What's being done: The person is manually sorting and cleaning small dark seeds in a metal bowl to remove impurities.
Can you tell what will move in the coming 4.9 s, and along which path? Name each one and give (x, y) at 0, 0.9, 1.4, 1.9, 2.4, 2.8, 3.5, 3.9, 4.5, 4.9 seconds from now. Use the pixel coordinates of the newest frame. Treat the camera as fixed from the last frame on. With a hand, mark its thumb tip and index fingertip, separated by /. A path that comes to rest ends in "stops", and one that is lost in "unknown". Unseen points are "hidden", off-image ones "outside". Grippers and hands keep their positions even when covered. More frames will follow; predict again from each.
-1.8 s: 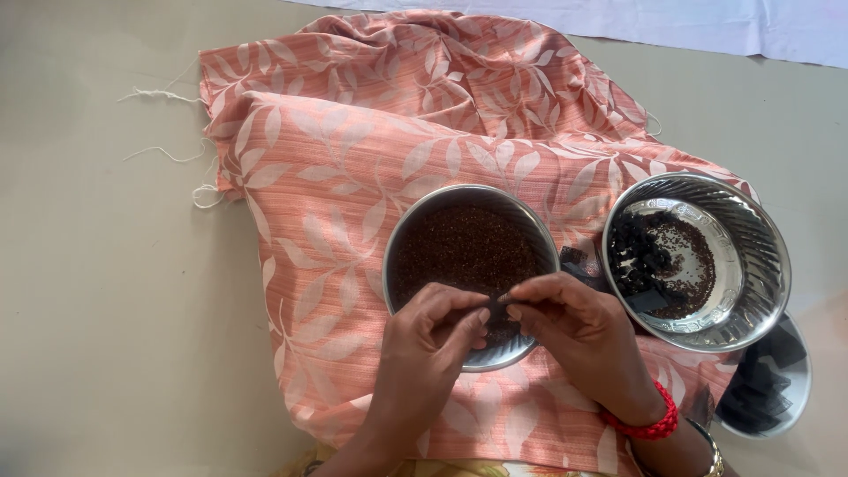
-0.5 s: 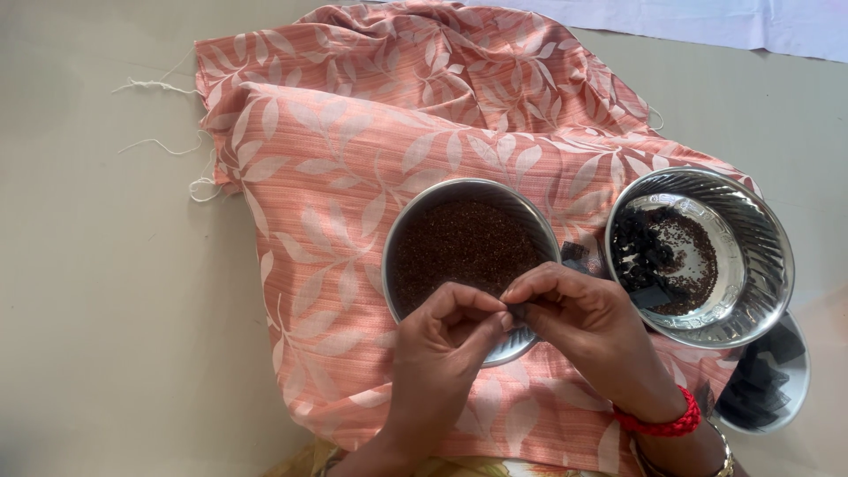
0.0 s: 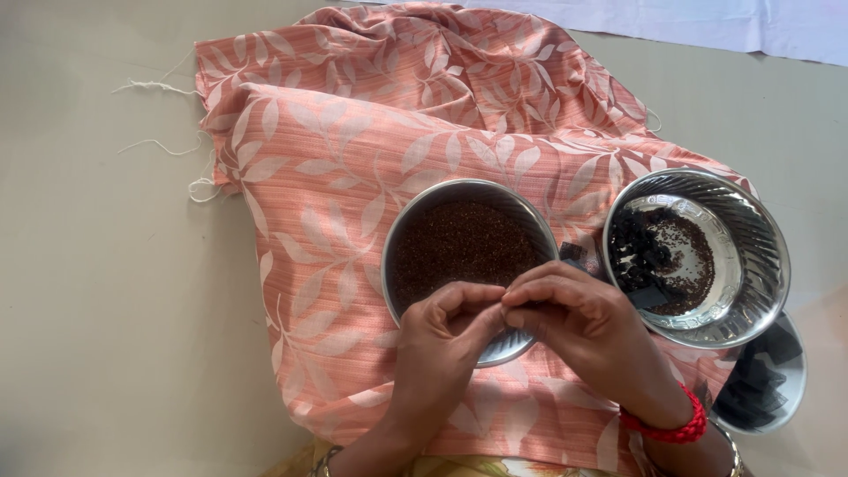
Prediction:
small black mesh fabric piece: (507, 313) (517, 320) (507, 325) (517, 343) (505, 329) (503, 331) (514, 330) (485, 328) (630, 245) hidden
left hand: (503, 310)/(510, 296) (511, 328)/(514, 314) (497, 328)/(503, 319) (511, 360)/(511, 348) (494, 341)/(494, 334) (495, 344)/(489, 330) (508, 346)/(501, 332) (491, 342)/(484, 318) (492, 321)/(486, 280) (493, 320)/(497, 299)
right hand: (521, 328)/(509, 308) (531, 322)/(528, 314) (518, 337)/(506, 308) (519, 328)/(515, 312) (511, 331)/(504, 310) (512, 329)/(504, 313) (528, 320)/(522, 297) (522, 358)/(494, 319) (628, 263)/(635, 241) (633, 307)/(632, 286)

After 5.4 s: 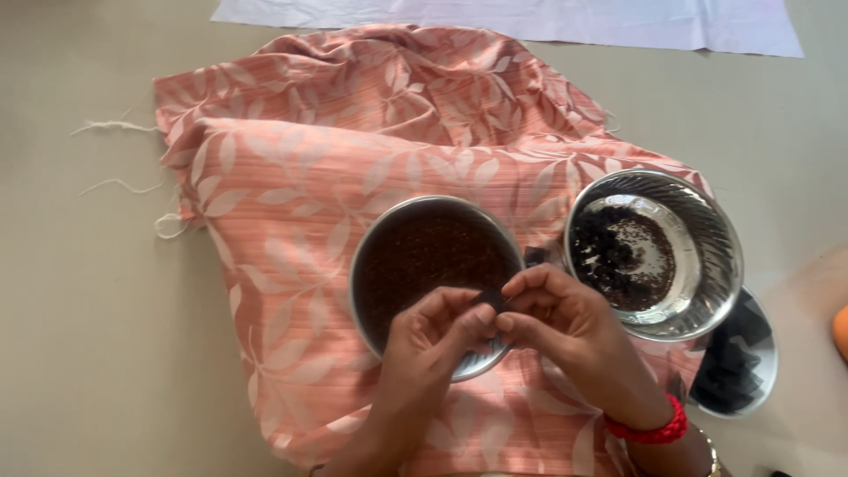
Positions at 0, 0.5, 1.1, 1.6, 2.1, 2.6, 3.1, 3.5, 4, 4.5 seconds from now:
left hand: (484, 312)/(489, 300) (479, 311)/(484, 317) (483, 315)/(484, 322) (486, 319)/(490, 318) (498, 322)/(498, 308) (488, 316)/(485, 310) (491, 307)/(495, 299) (486, 310)/(493, 301) (482, 305)/(481, 280) (491, 313)/(495, 312)
right hand: (512, 319)/(508, 294) (493, 327)/(489, 301) (504, 319)/(503, 287) (504, 325)/(496, 311) (510, 318)/(502, 310) (512, 314)/(508, 304) (502, 318)/(495, 299) (505, 316)/(500, 291) (513, 309)/(504, 291) (516, 307)/(508, 298)

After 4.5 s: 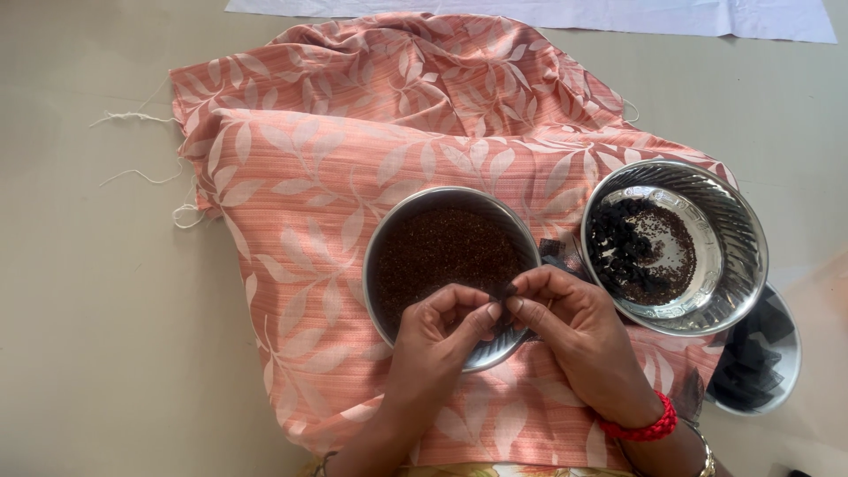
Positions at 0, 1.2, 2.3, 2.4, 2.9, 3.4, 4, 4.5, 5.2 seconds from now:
small black mesh fabric piece: (502, 301) (493, 303) (488, 304) (491, 309) (490, 308) (491, 313) (484, 308) (460, 295) (473, 306)
left hand: (492, 311)/(497, 311) (470, 300)/(476, 304) (489, 312)/(483, 298) (488, 312)/(480, 308) (485, 314)/(483, 296) (486, 315)/(478, 312) (476, 306)/(481, 295) (445, 289)/(463, 280) (461, 295)/(478, 287)
right hand: (518, 305)/(510, 295) (520, 298)/(511, 279) (510, 314)/(501, 295) (512, 312)/(503, 293) (511, 311)/(502, 295) (513, 314)/(503, 296) (500, 311)/(497, 296) (488, 298)/(483, 295) (499, 304)/(490, 291)

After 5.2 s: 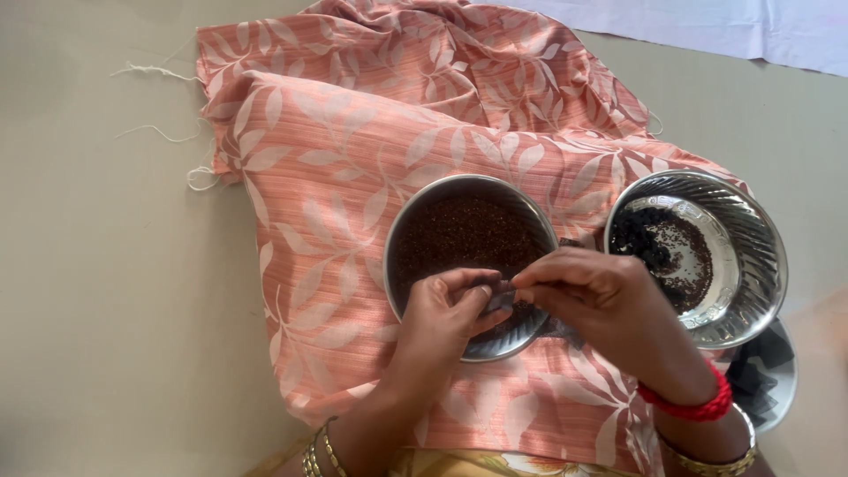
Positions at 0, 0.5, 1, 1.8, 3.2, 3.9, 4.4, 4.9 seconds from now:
small black mesh fabric piece: (498, 295) (502, 300) (499, 293) (507, 296) (518, 290) (514, 309) stops
left hand: (488, 283)/(505, 278) (493, 286)/(509, 282) (483, 280)/(501, 275) (500, 290)/(501, 285) (503, 294)/(510, 287) (499, 306)/(507, 298) stops
right hand: (532, 294)/(523, 281) (525, 295)/(510, 280) (517, 323)/(509, 277) (531, 307)/(527, 291) (516, 326)/(523, 298) (537, 313)/(522, 300) (531, 322)/(519, 301) (534, 314)/(530, 303)

